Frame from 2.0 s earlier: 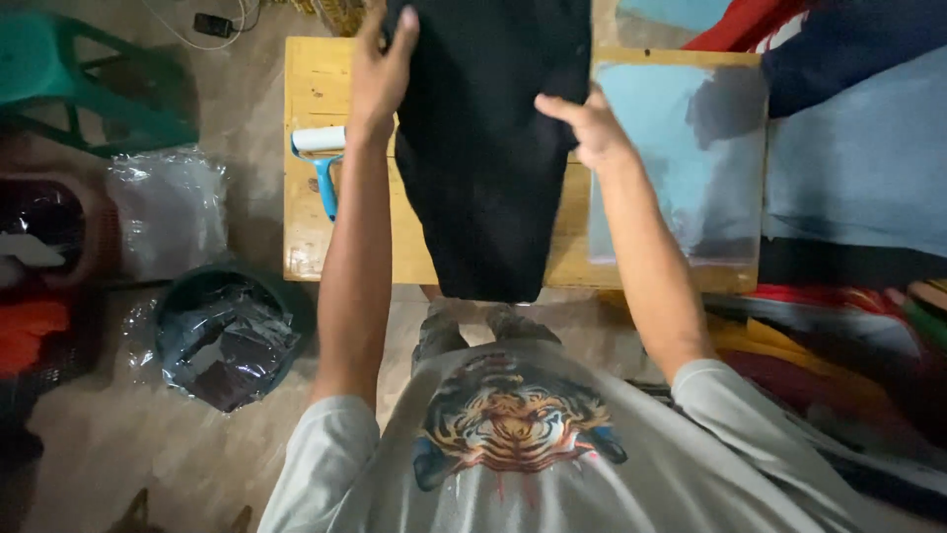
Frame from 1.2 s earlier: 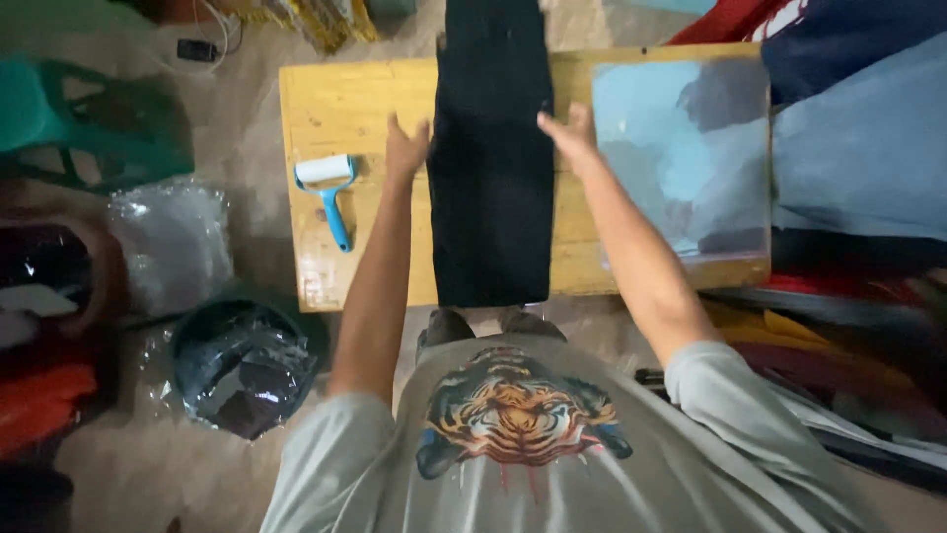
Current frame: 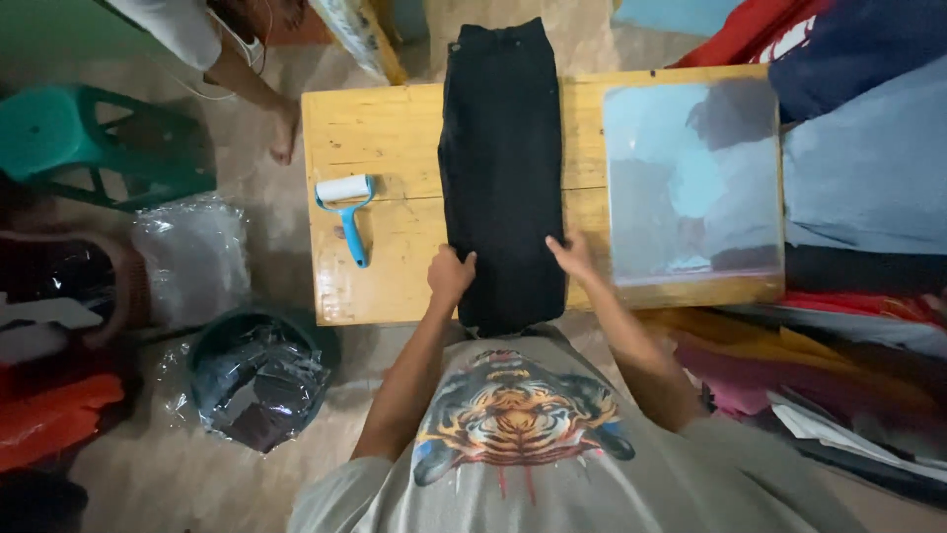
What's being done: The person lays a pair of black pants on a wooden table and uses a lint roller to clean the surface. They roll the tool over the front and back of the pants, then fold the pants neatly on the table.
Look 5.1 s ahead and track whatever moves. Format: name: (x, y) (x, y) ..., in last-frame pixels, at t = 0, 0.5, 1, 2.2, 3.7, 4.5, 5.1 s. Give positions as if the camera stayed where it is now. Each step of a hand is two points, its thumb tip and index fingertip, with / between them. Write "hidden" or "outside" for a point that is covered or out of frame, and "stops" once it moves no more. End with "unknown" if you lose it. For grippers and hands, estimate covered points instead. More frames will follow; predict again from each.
black pants: (503, 181) (502, 183) (499, 187) (494, 202) (498, 214) stops
blue-handled lint roller: (346, 207) (346, 207) (346, 207) (346, 207) (490, 145) (483, 141) (430, 121)
left hand: (477, 254)/(455, 253) (462, 254)/(465, 260) (476, 285)/(465, 282) (467, 282)/(451, 281) (462, 186)/(464, 154) (463, 163)/(458, 141) (408, 130)/(414, 115)
right hand: (540, 237)/(558, 234) (539, 271)/(543, 270) (540, 304)/(541, 292) (532, 311)/(548, 296) (499, 247)/(505, 211) (504, 178)/(522, 130) (507, 182)/(524, 131)

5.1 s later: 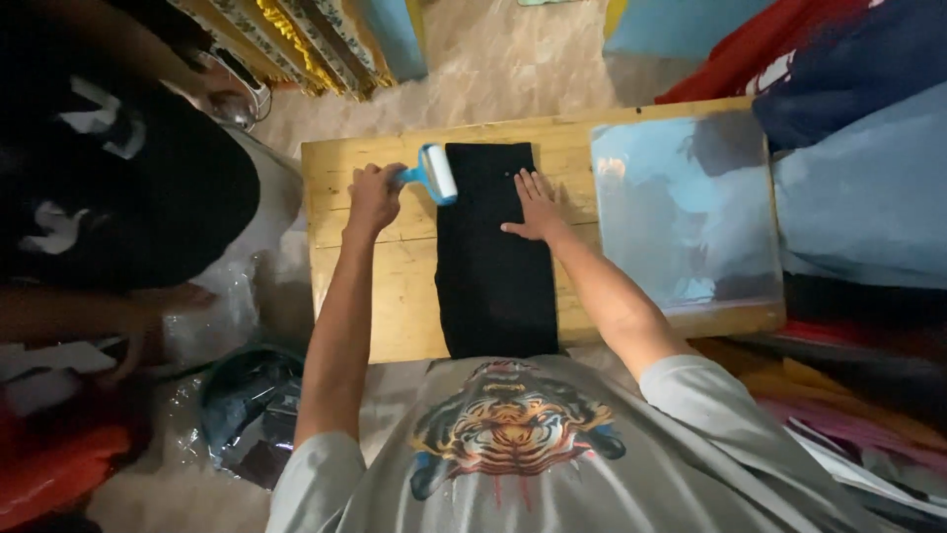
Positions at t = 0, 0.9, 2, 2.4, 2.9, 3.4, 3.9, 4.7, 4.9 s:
black pants: (496, 255) (496, 255) (496, 255) (485, 257) (480, 232) stops
blue-handled lint roller: (423, 175) (472, 227) (418, 282) (419, 249) (437, 270) (469, 291) (437, 284) (395, 253) (393, 257)
left hand: (403, 183)/(408, 168) (442, 239)/(449, 221) (399, 297)/(401, 281) (404, 275)/(401, 258) (427, 289)/(422, 276) (444, 295)/(453, 280) (416, 296)/(421, 280) (384, 274)/(379, 257) (385, 281)/(378, 264)
right hand: (501, 226)/(516, 176) (503, 226)/(518, 175) (469, 235)/(478, 196) (461, 320)/(463, 277) (489, 259)/(469, 233) (496, 290)/(503, 245) (491, 249)/(507, 211) (468, 303)/(479, 252) (464, 281)/(477, 230)

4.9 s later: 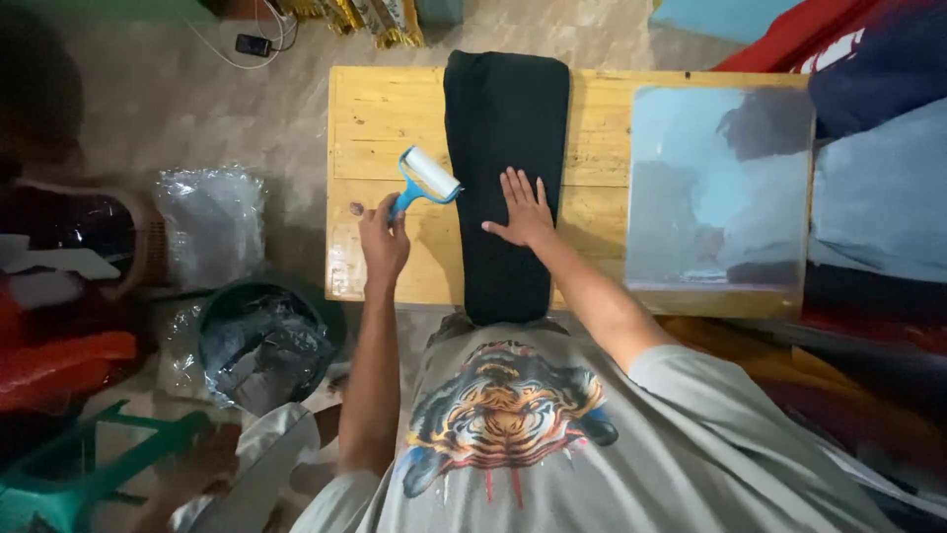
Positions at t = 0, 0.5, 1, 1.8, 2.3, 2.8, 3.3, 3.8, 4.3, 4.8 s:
blue-handled lint roller: (417, 185) (439, 245) (473, 232) (462, 257) (499, 263) (453, 259) (464, 269) (474, 277) (486, 271) (493, 263)
left hand: (405, 212)/(400, 193) (419, 257)/(424, 242) (451, 242)/(457, 225) (440, 263)/(450, 249) (469, 265)/(482, 252) (430, 266)/(441, 249) (442, 274)/(453, 259) (449, 279)/(459, 263) (460, 275)/(473, 261) (464, 264)/(475, 250)
right hand: (483, 226)/(502, 175) (505, 276)/(512, 230) (513, 222)/(520, 184) (515, 243)/(524, 210) (523, 273)/(528, 240) (524, 240)/(543, 206) (513, 253)/(522, 221) (516, 235)/(543, 203) (525, 253)/(552, 219) (538, 213)/(548, 197)

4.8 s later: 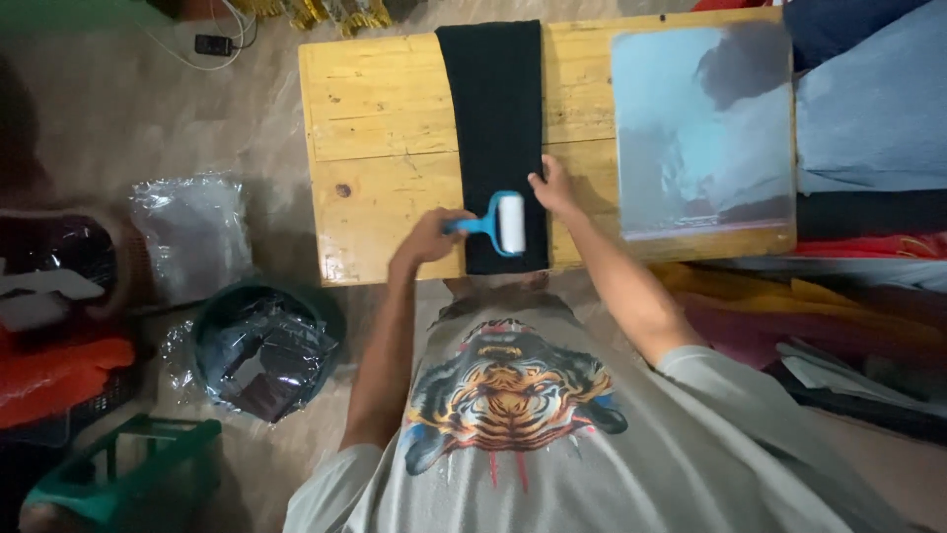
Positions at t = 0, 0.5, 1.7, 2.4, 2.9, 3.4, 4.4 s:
black pants: (496, 141) (497, 149) (504, 157) (508, 165) (509, 163) (495, 181) (548, 156)
blue-handled lint roller: (494, 224) (370, 189) stops
left hand: (465, 231)/(474, 215) (369, 215)/(361, 197) (494, 247)/(493, 238) (489, 276)/(463, 265) (495, 188)/(460, 167) (501, 154)/(498, 134) (454, 153)/(456, 120)
right hand: (530, 176)/(539, 159) (521, 202)/(539, 180) (536, 166)/(555, 172) (530, 227)/(543, 225) (540, 160)/(535, 174) (491, 241)/(483, 219) (579, 228)/(570, 175)

